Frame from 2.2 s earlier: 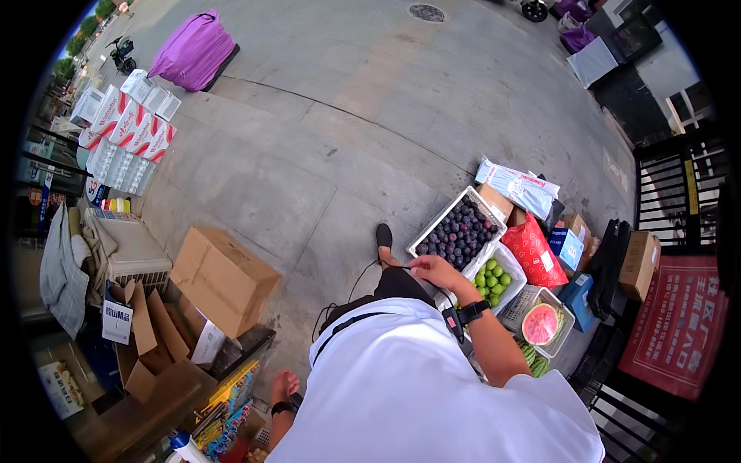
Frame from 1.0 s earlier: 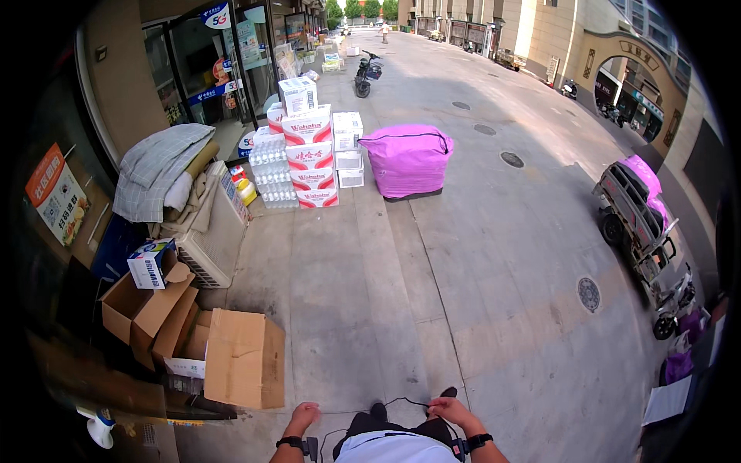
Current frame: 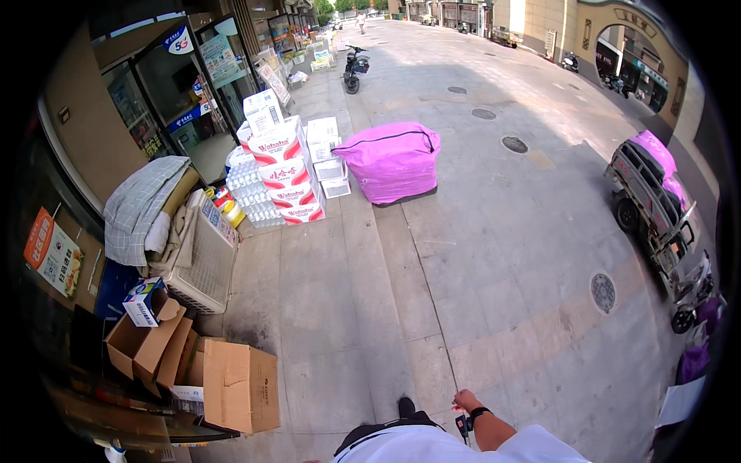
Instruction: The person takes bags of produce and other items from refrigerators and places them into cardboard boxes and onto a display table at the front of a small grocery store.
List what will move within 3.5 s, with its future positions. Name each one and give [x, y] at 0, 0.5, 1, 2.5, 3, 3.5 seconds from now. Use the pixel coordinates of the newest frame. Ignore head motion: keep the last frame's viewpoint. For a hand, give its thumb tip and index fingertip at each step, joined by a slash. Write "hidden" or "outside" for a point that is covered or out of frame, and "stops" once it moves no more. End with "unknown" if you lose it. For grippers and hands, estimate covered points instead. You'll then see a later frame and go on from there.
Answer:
left hand: [309, 461]/[319, 462] outside outside [571, 450]/[568, 445] [608, 456]/[602, 456] [623, 449]/[614, 454]
right hand: [452, 399]/[451, 402] [447, 440]/[448, 440] [375, 432]/[377, 431] outside outside unknown

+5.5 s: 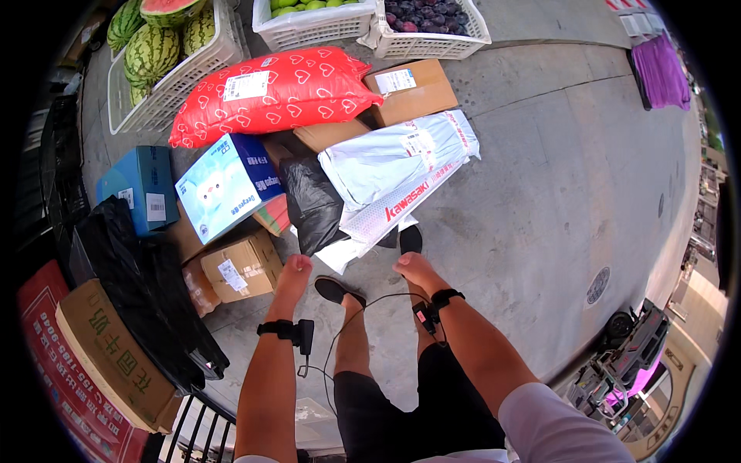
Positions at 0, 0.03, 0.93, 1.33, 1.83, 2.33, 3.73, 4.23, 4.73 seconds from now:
pale gray-blue plastic mailer: [391, 156] [391, 156] [401, 157] [359, 205] [306, 380] [343, 428] [319, 352] [317, 346] [326, 354]
long white Kawasaki package: [408, 198] [408, 198] [419, 205] [481, 216] [519, 242] [520, 279] [449, 204] [467, 187] [592, 254]
black plastic mailer with white label: [313, 204] [313, 204] [313, 204] [313, 204] [313, 204] [313, 204] [352, 194] [384, 251] [564, 316]
left hand: [315, 261]/[313, 258] [321, 251]/[316, 248] [389, 172]/[387, 180] [366, 274]/[323, 255] [336, 460]/[300, 453] outside [330, 389]/[312, 391] [326, 388]/[311, 394] [344, 411]/[321, 413]
right hand: [399, 265]/[406, 267] [390, 261]/[396, 263] [401, 223]/[390, 227] [510, 248]/[498, 249] [562, 269]/[554, 272] [552, 294]/[550, 297] [401, 225]/[401, 228] [447, 229]/[449, 237] [599, 294]/[602, 300]

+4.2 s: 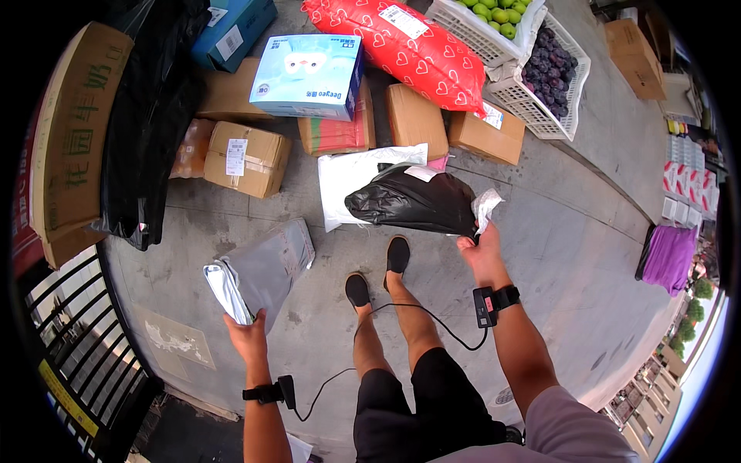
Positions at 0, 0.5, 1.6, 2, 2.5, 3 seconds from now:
pale gray-blue plastic mailer: [261, 270] [286, 299] [695, 175] hidden hidden hidden
long white Kawasaki package: [486, 208] [579, 335] [627, 350] [679, 250] [693, 155] hidden
black plastic mailer with white label: [415, 200] [567, 339] [665, 325] [695, 237] [701, 146] hidden
left hand: [262, 312]/[238, 311] [276, 348]/[247, 335] [700, 180]/[697, 149] unknown
right hand: [482, 214]/[480, 221] [569, 342]/[570, 348] [629, 347]/[624, 352] [681, 251]/[675, 256] [696, 158]/[690, 165] unknown

